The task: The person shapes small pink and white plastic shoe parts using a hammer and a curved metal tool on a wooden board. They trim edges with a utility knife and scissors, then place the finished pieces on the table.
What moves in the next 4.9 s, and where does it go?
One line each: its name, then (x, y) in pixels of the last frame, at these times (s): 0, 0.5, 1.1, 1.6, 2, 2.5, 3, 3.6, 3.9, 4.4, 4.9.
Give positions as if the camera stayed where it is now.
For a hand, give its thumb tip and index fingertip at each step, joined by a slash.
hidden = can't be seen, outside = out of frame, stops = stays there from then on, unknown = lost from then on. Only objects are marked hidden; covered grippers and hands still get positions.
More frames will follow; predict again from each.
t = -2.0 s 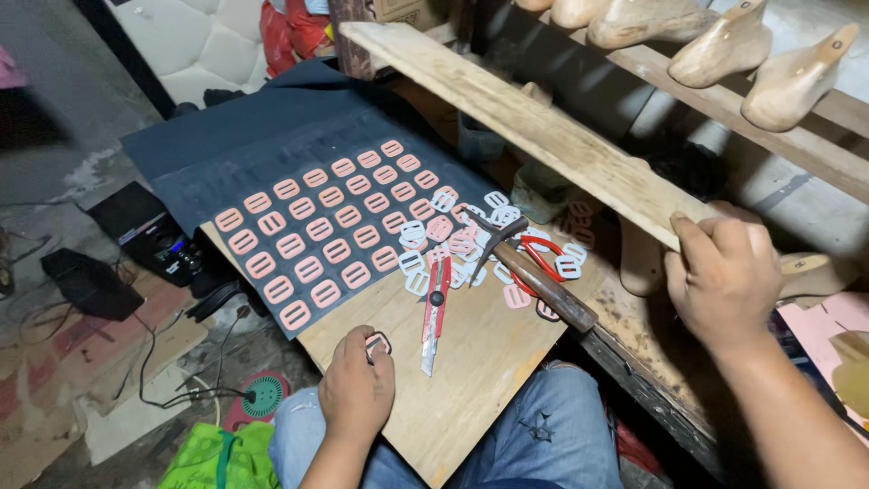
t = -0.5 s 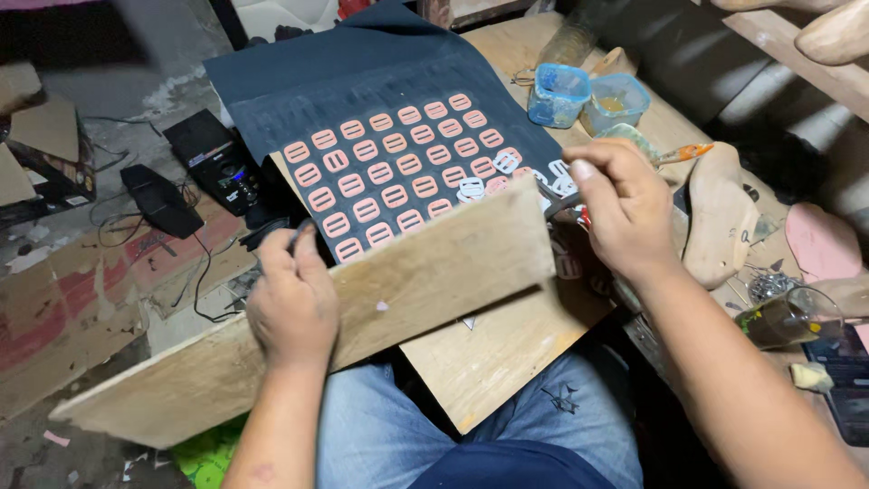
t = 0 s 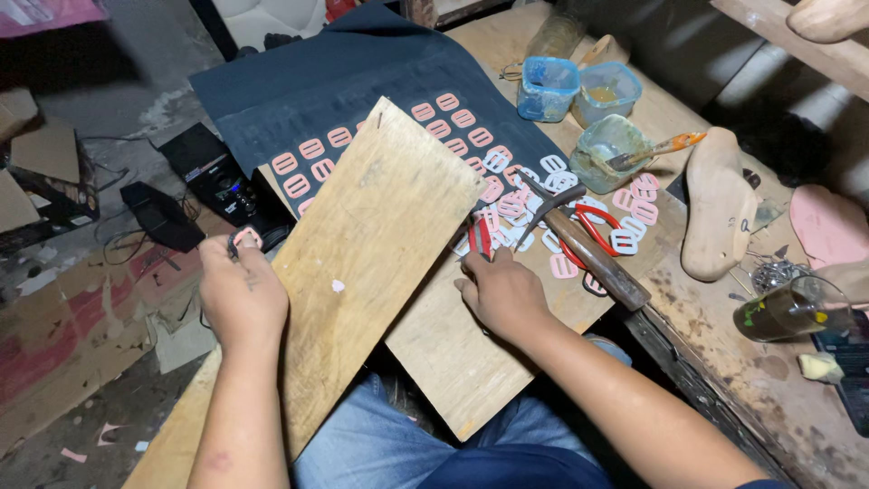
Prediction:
long wooden plank: (326, 299) (369, 374) (353, 376) stops
red utility knife: (479, 242) (682, 244) (611, 305) (601, 349) (575, 335) (569, 342) (569, 337) (552, 353) (544, 357) (559, 368) (578, 360)
pink buckle with black backing: (246, 240) (386, 266) (417, 269) (480, 306) (486, 310) (492, 312) (494, 309) stops
left hand: (245, 235)/(237, 246) (388, 266)/(376, 267) (418, 280)/(411, 266) (489, 321)/(479, 298) (486, 332)/(484, 315) (488, 333)/(487, 314) (491, 330)/(488, 315) (490, 329)/(488, 311) (491, 330)/(489, 312) (495, 334)/(496, 318) (493, 329)/(491, 310)
right hand: (458, 281)/(472, 267) (654, 263)/(692, 232) (555, 316)/(562, 295) (543, 330)/(548, 317) (524, 318)/(528, 300) (514, 321)/(519, 304) (514, 322)/(516, 313) (505, 326)/(513, 307) (501, 328)/(505, 314) (510, 338)/(514, 323) (524, 333)/(531, 316)

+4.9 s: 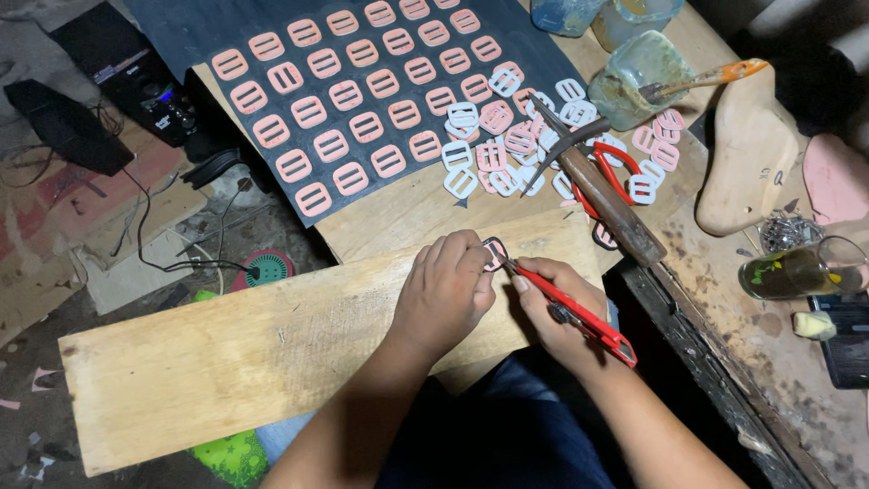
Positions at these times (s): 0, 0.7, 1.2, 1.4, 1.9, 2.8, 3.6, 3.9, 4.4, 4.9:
red utility knife: (573, 311) (623, 215) (611, 245) (611, 247) (666, 211) (608, 251) (571, 283) (571, 289) (575, 292) (539, 318)
wooden-handled hammer: (599, 193) (591, 177) (609, 178) stops
pink buckle with black backing: (493, 254) (487, 261) (475, 261) (472, 260) hidden hidden hidden hidden hidden hidden
pink buckle with black backing: (606, 235) (606, 235) (610, 232) (612, 231) (617, 228) (498, 253) stops
left hand: (486, 278)/(486, 257) (481, 288)/(485, 257) (468, 290)/(480, 263) (485, 283)/(482, 257) (477, 283)/(485, 254) (485, 281)/(488, 257) stops
right hand: (519, 282)/(526, 263) (634, 240)/(640, 204) (612, 260)/(619, 233) (610, 261)/(619, 236) (611, 243)/(625, 233) (556, 237)/(554, 222) (518, 260)/(516, 241) (513, 265)/(510, 250) (519, 270)/(518, 250) (497, 281)/(501, 259)

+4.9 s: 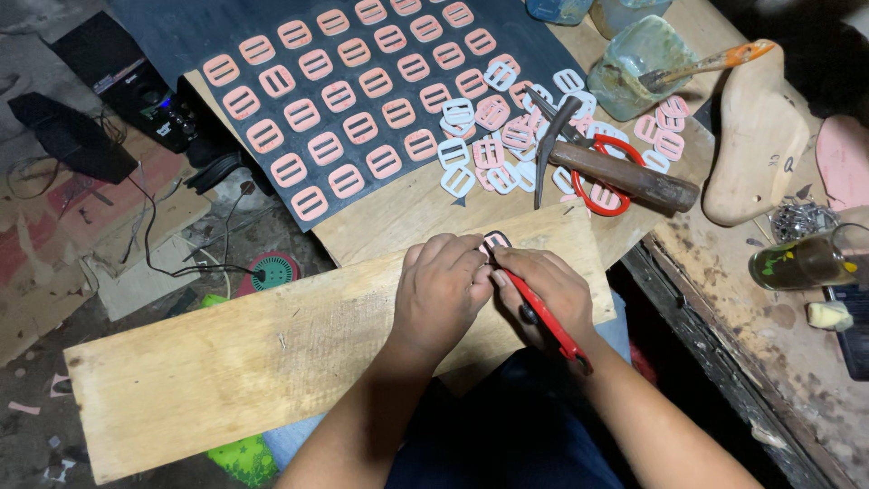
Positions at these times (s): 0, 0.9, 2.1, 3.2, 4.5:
red utility knife: (543, 315) (562, 312) (597, 259) (566, 301) (552, 308)
right hand: (500, 278)/(502, 255) (514, 284)/(516, 261) (560, 228)/(546, 212) (510, 270)/(510, 251) (506, 273)/(506, 253)

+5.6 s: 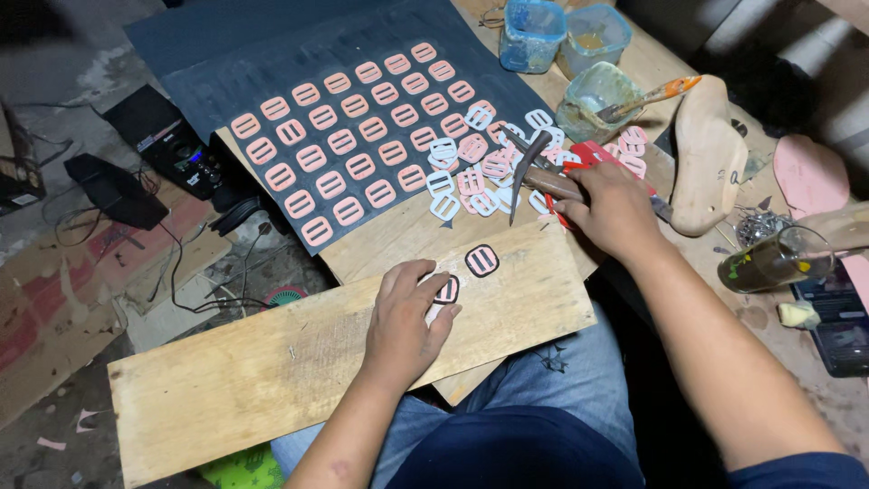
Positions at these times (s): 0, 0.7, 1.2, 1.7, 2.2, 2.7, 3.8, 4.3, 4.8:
red-handled scissors: (543, 170) (552, 168) (600, 130) (508, 348) (508, 345) (503, 339) (496, 334) (496, 343) (502, 341)
wooden-handled hammer: (568, 187) (522, 222) stops
pink buckle with black backing: (444, 288) (425, 276) (407, 264) (435, 276) stops
left hand: (453, 311)/(444, 280) (423, 281)/(420, 260) (408, 269)/(400, 258) (421, 277)/(421, 265) (416, 276)/(423, 263) (413, 274)/(419, 259) (413, 279)/(416, 261) (415, 278)/(423, 270) (408, 267)/(428, 274)
right hand: (559, 206)/(572, 175) (567, 202)/(584, 182) (572, 192)/(576, 160) (535, 360)/(501, 362) (527, 356)/(508, 362) (518, 350)/(507, 358) (507, 364)/(519, 361) (517, 359)/(498, 363) (533, 350)/(507, 368)

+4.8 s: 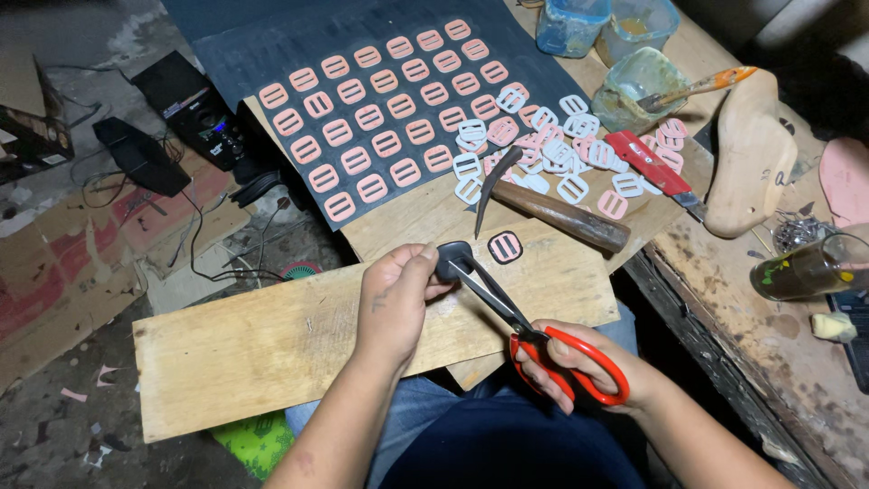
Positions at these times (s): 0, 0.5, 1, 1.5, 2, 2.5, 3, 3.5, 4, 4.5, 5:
right hand: (552, 342)/(522, 358) (529, 355)/(525, 354) (524, 361)/(530, 358) (531, 354)/(519, 352) (537, 350)/(521, 352) (528, 354)/(527, 350) (528, 355)/(524, 352) (527, 354)/(517, 355) (522, 355)/(518, 354) (521, 362)/(521, 358) (515, 362)/(520, 349)

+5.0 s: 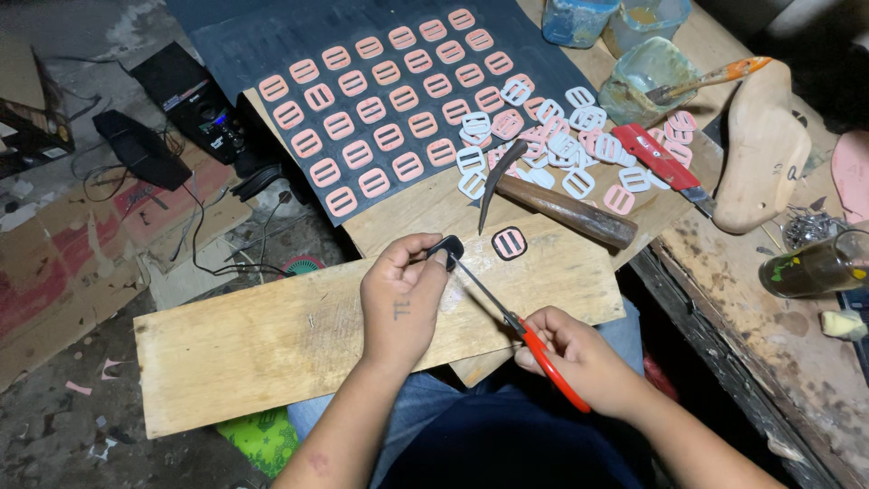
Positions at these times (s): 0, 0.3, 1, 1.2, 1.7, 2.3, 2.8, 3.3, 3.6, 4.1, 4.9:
red-handled scissors: (515, 322) (508, 322) (508, 320) (510, 320) (517, 321) (513, 322) (588, 242) (626, 163) stops
pink buckle with black backing: (445, 251) (447, 255) (449, 260) (449, 262) (450, 259) (453, 262) (435, 259) (449, 268) (475, 276) (479, 285) (480, 292)
left hand: (443, 258)/(441, 242) (442, 256)/(441, 245) (443, 259)/(442, 255) (443, 261)/(440, 255) (430, 249)/(441, 254) (431, 247)/(445, 257) (417, 248)/(426, 253) (450, 277)/(447, 251) (476, 286)/(477, 264) (479, 299)/(482, 274) (476, 301)/(480, 273)
right hand: (518, 358)/(523, 345) (518, 360)/(524, 336) (516, 360)/(525, 341) (518, 359)/(529, 337) (515, 362)/(537, 321) (519, 361)/(530, 338) (594, 282)/(620, 255) (637, 183)/(646, 173) (500, 274)/(494, 257) (491, 295)/(484, 276) (500, 295)/(493, 291)

